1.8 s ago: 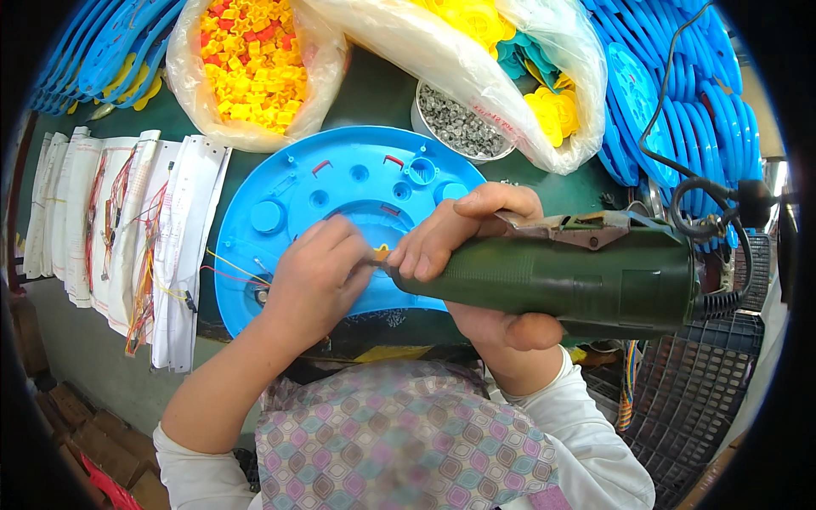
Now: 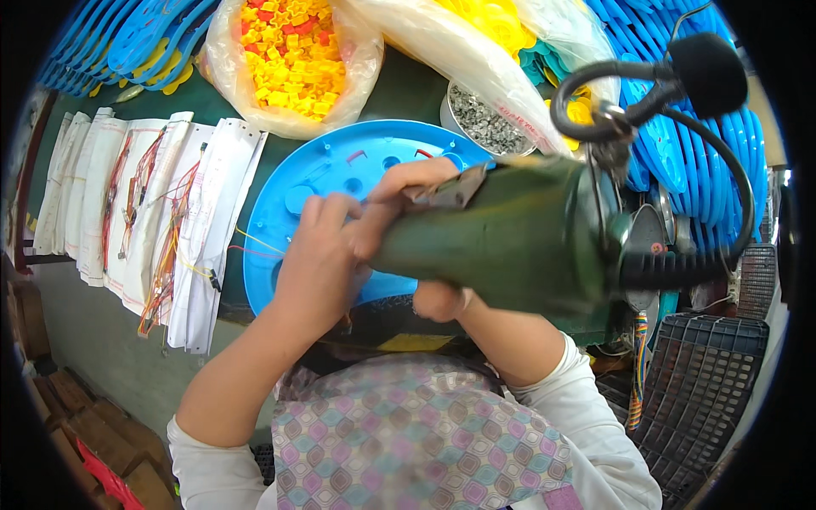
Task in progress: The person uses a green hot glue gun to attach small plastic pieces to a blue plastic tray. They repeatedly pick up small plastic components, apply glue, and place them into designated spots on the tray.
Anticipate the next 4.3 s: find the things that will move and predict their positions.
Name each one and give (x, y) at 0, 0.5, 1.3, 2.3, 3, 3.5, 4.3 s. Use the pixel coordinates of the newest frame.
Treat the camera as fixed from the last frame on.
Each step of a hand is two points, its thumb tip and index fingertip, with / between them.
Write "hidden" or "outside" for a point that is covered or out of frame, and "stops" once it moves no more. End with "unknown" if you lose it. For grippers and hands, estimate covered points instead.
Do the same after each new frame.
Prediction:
green electric screwdriver (glue-gun-like tool): (491, 236) (506, 216) (486, 304) (570, 240) (579, 217) (553, 208) (616, 235)
small circuit board with wires and motor: hidden hidden (395, 242) (397, 244) (390, 246) (374, 248) (400, 245)
left hand: (356, 253)/(388, 198) (359, 253)/(375, 194) (361, 259)/(359, 240) (386, 248)/(385, 240) (345, 269)/(361, 238) (360, 219)/(356, 203) (430, 180)/(435, 155)
right hand: (406, 293)/(371, 195) (451, 289)/(392, 152) (490, 379)/(402, 259) (569, 314)/(459, 160) (617, 277)/(482, 141) (602, 272)/(462, 132) (654, 277)/(579, 157)

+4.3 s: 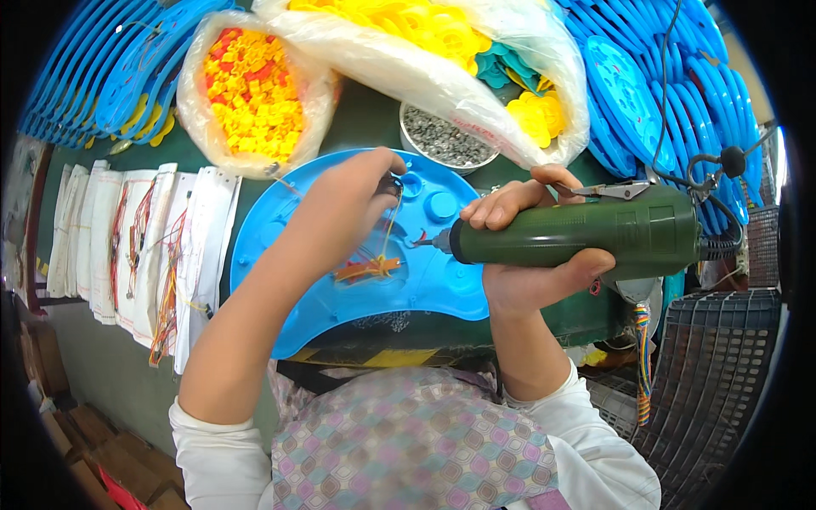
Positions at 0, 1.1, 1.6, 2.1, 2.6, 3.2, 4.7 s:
green electric screwdriver (glue-gun-like tool): (576, 235) (617, 218) (612, 235) (639, 257) (618, 271) (614, 294) (565, 292)
small circuit board with wires and motor: (367, 269) (373, 251) (373, 251) (373, 251) hidden hidden hidden
left hand: (393, 203)/(395, 178) (464, 243)/(476, 226) (458, 249)/(469, 235) (479, 263)/(485, 248) (447, 276)/(449, 265) (443, 280)/(446, 269) (392, 291)/(379, 279)
right hand: (623, 274)/(530, 159) (622, 234)/(577, 176) (607, 251)/(573, 185) (677, 318)/(634, 198) (650, 338)/(592, 207) (632, 367)/(578, 224) (609, 384)/(513, 198)

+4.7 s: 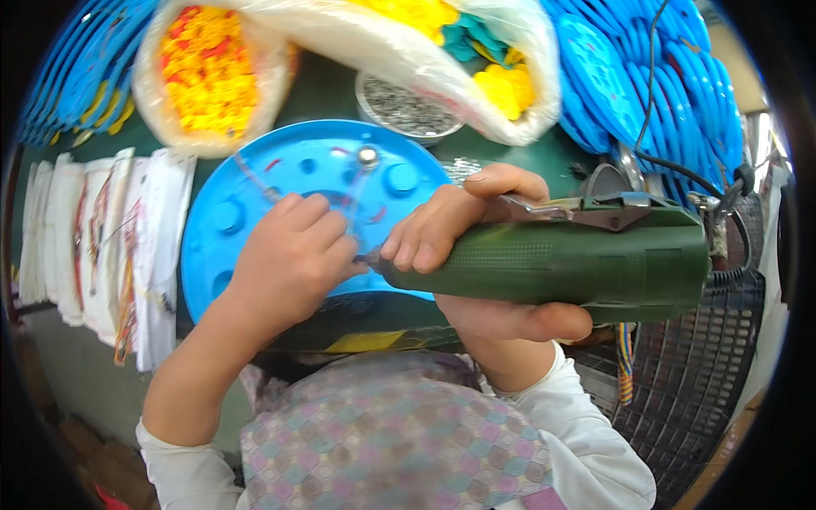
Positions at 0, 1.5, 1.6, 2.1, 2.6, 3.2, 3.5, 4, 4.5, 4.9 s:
green electric screwdriver (glue-gun-like tool): (542, 261) (261, 269) (260, 274) (262, 268) (262, 301) (254, 284) (262, 286) (245, 303) (524, 211) (583, 143)
blue plastic tray: (321, 214) (282, 233) (278, 233) (233, 239) (197, 250) (258, 236) (276, 232) (302, 229) (316, 226) (336, 232)
left hand: (352, 270)/(337, 258) (258, 316)/(241, 318) (258, 316)/(242, 318) (255, 317)/(236, 308) (249, 315)/(228, 303) (269, 328)/(235, 319) (268, 329)/(239, 317) (264, 325)/(239, 317) (234, 274)/(224, 254) (377, 119)/(377, 112)
right hand: (597, 365)/(477, 156) (263, 344)/(230, 214) (270, 356)/(226, 220) (329, 373)/(229, 209) (369, 413)/(209, 233) (299, 381)/(220, 233) (313, 386)/(221, 242) (219, 376)/(201, 240) (608, 267)/(475, 130) (572, 134)/(566, 92)

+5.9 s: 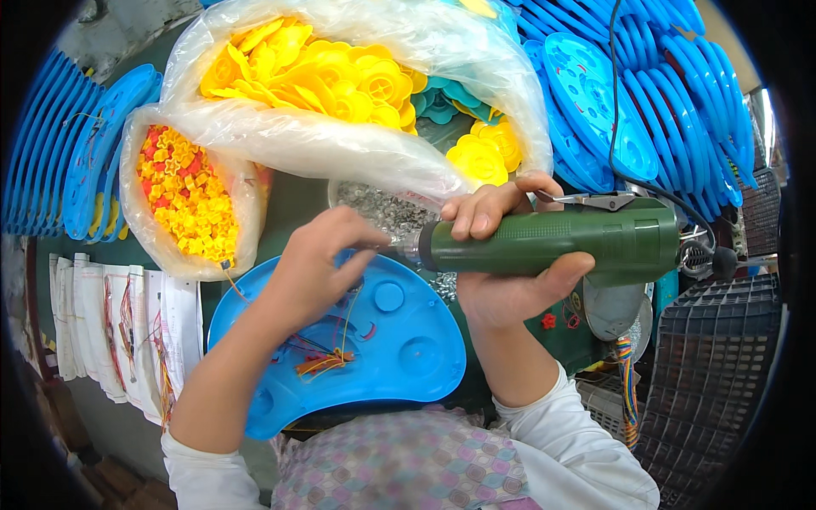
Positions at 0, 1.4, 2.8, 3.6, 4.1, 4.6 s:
green electric screwdriver (glue-gun-like tool): (548, 242) (508, 283) (459, 258) (433, 240) (582, 222) (561, 208)
left hand: (370, 256)/(381, 243) (354, 294)/(348, 281) (343, 303)/(337, 288) (339, 297)/(330, 283) (322, 292)/(321, 280) (254, 318)/(264, 301)
right hand: (605, 282)/(524, 171) (524, 339)/(446, 200) (498, 314)/(384, 191) (389, 305)/(344, 214) (597, 206)/(553, 176) (538, 245)/(590, 228)

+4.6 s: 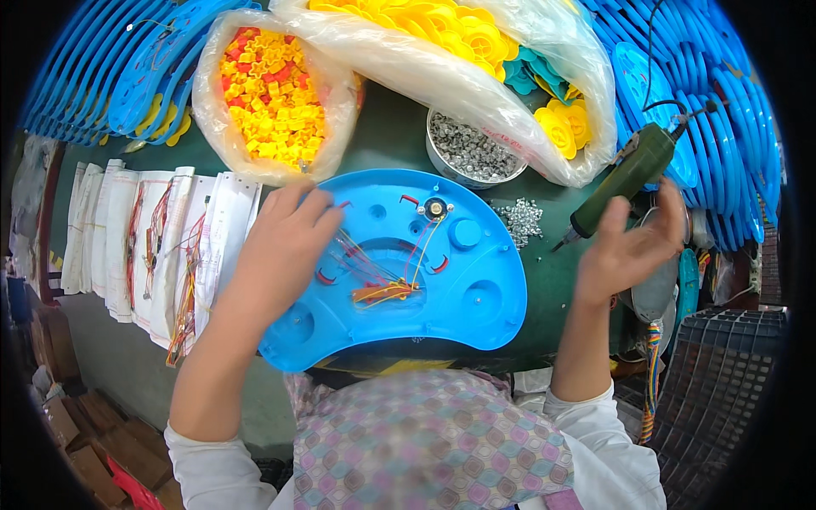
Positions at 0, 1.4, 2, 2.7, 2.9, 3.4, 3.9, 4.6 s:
left hand: (316, 234)/(333, 217) (346, 252)/(346, 237) (351, 254)/(333, 234) (358, 256)/(348, 237) (372, 244)/(366, 216) (381, 236)/(383, 218) (381, 238)/(382, 211) (377, 242)/(381, 208)
right hand: (612, 198)/(655, 189) (368, 255)/(352, 241) (359, 233)/(357, 228) (393, 207)/(391, 201) (395, 215)/(393, 210) (419, 223)/(416, 213) (416, 232)/(419, 226) (425, 233)/(427, 226)

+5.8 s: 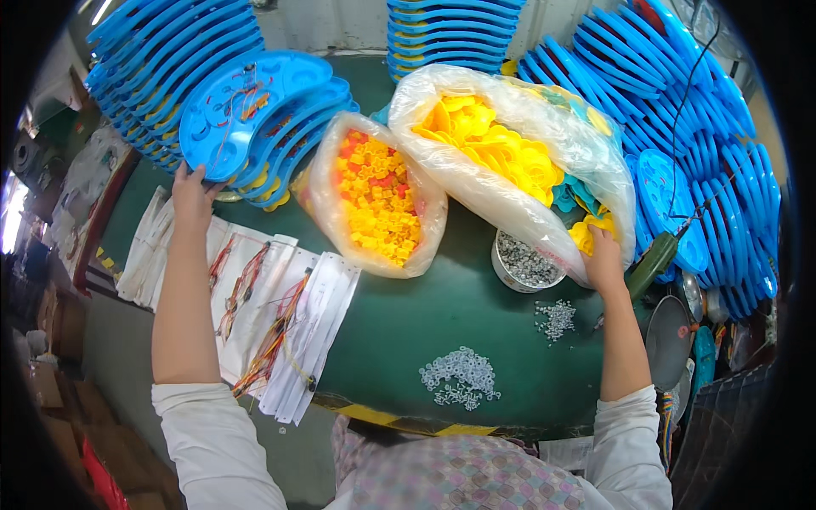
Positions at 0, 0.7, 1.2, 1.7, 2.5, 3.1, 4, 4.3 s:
blue plastic tray: (245, 108) (314, 104) (314, 104) (314, 104) (314, 104) (314, 104) hidden hidden
yellow plastic flower: (589, 233) (530, 374) (500, 332) (350, 360) (366, 357) (357, 360) stops
teal plastic flower: hidden hidden hidden (574, 188) (525, 372) stops
blue plastic tray: (671, 207) (671, 207) (671, 207) (671, 207) (675, 210) (723, 293) (402, 247) (413, 231)
metal pot with rainbow handle: (668, 342) (668, 342) (668, 342) (668, 342) (668, 342) (668, 342) (657, 342) (656, 425)
left hand: (201, 163)/(195, 154) (377, 234)/(381, 198) (495, 341)/(490, 289) (340, 366)/(348, 341) (374, 377)/(381, 357) (501, 402)/(516, 376) (324, 279)/(345, 261) (342, 254)/(353, 242)
right hand: (579, 253)/(589, 225) (519, 386)/(517, 355) (504, 321)/(507, 290) (581, 189)/(580, 189) (672, 234)/(673, 234) (724, 345)/(732, 333) (643, 426)/(666, 402) (605, 473)/(614, 467)

